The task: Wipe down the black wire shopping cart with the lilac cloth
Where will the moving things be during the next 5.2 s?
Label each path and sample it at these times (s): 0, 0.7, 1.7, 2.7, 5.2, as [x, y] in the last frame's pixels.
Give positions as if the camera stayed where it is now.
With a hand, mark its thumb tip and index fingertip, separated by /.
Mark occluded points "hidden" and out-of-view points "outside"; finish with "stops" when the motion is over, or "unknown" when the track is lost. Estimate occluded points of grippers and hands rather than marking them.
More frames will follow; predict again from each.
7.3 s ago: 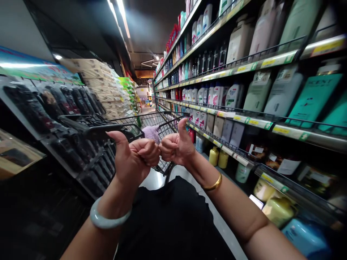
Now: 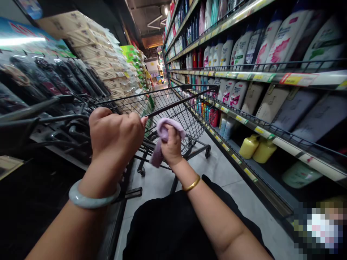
black wire shopping cart: [155, 121] [155, 120] [154, 120] [165, 116] [170, 121]
lilac cloth: [164, 136] [163, 137] [169, 138] [163, 149] [166, 151]
left hand: [143, 119]/[134, 132] [141, 118]/[133, 129] [136, 118]/[128, 127] [170, 108]/[156, 111] [166, 106]/[155, 110]
right hand: [163, 136]/[161, 124] [162, 138]/[159, 127] [166, 142]/[164, 134] [165, 142]/[167, 134] [165, 147]/[166, 141]

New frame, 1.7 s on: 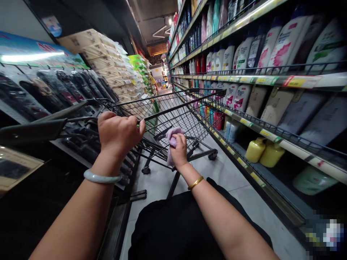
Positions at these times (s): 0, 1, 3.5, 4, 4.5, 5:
black wire shopping cart: [158, 124] [169, 120] [173, 125] [171, 126] [172, 126] [169, 123]
lilac cloth: [172, 142] [167, 152] [170, 154] [171, 149] [179, 137] [183, 129]
left hand: [142, 123]/[135, 131] [173, 112]/[160, 116] [170, 111]/[159, 114] [161, 115]/[150, 119] [156, 117]/[147, 121] [169, 111]/[168, 114]
right hand: [170, 145]/[167, 138] [169, 145]/[171, 137] [169, 150]/[170, 144] [173, 149]/[168, 140] [181, 142]/[176, 133] [183, 136]/[183, 122]

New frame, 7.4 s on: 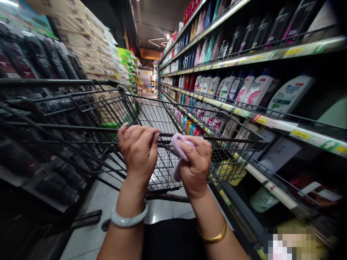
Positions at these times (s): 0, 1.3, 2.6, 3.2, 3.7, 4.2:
black wire shopping cart: [149, 142] [160, 141] [163, 141] [159, 140] [159, 138] [163, 138]
lilac cloth: [179, 149] [182, 150] [191, 146] [173, 152] [175, 153] [170, 156]
left hand: [158, 133]/[160, 133] [165, 137]/[169, 130] [160, 140]/[165, 131] [166, 141]/[166, 139] [162, 141]/[164, 137] [164, 142]/[164, 138]
right hand: [182, 149]/[172, 143] [183, 148]/[175, 145] [194, 146]/[187, 140] [169, 159]/[163, 153] [178, 156]/[171, 150] [165, 162]/[161, 155]

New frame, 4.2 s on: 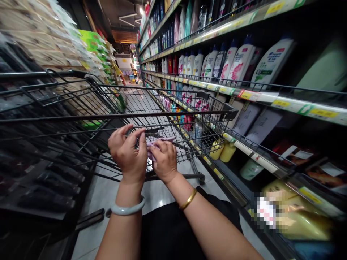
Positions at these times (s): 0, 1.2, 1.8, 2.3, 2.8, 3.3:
black wire shopping cart: [141, 129] [140, 123] [142, 120] [142, 120] [139, 121] [142, 121]
lilac cloth: [156, 147] [162, 152] [175, 135] [168, 135] [170, 128] [176, 129]
left hand: [143, 133]/[143, 128] [150, 139]/[151, 132] [162, 134]/[160, 126] [157, 135]/[153, 126] [154, 139]/[151, 131] [166, 139]/[166, 125]
right hand: [151, 153]/[146, 147] [160, 151]/[157, 152] [179, 138]/[170, 132] [177, 136]/[166, 129] [169, 132]/[161, 125] [175, 131]/[169, 128]

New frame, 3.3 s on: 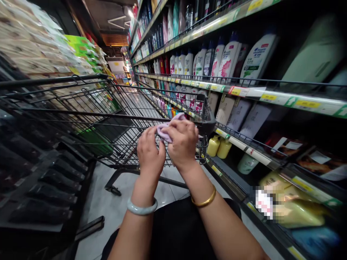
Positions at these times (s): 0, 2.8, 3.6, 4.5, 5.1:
black wire shopping cart: [133, 125] [137, 125] [125, 129] [128, 129] [128, 135]
lilac cloth: [167, 130] [160, 165] [146, 173] [146, 148] [171, 135]
left hand: [159, 140]/[157, 127] [158, 130]/[159, 136] [135, 132]/[143, 141] [131, 138]/[134, 158] [126, 154]/[127, 177]
right hand: [166, 132]/[161, 130] [139, 179]/[137, 174] [150, 167]/[141, 174] [153, 140]/[143, 135] [172, 131]/[164, 126]

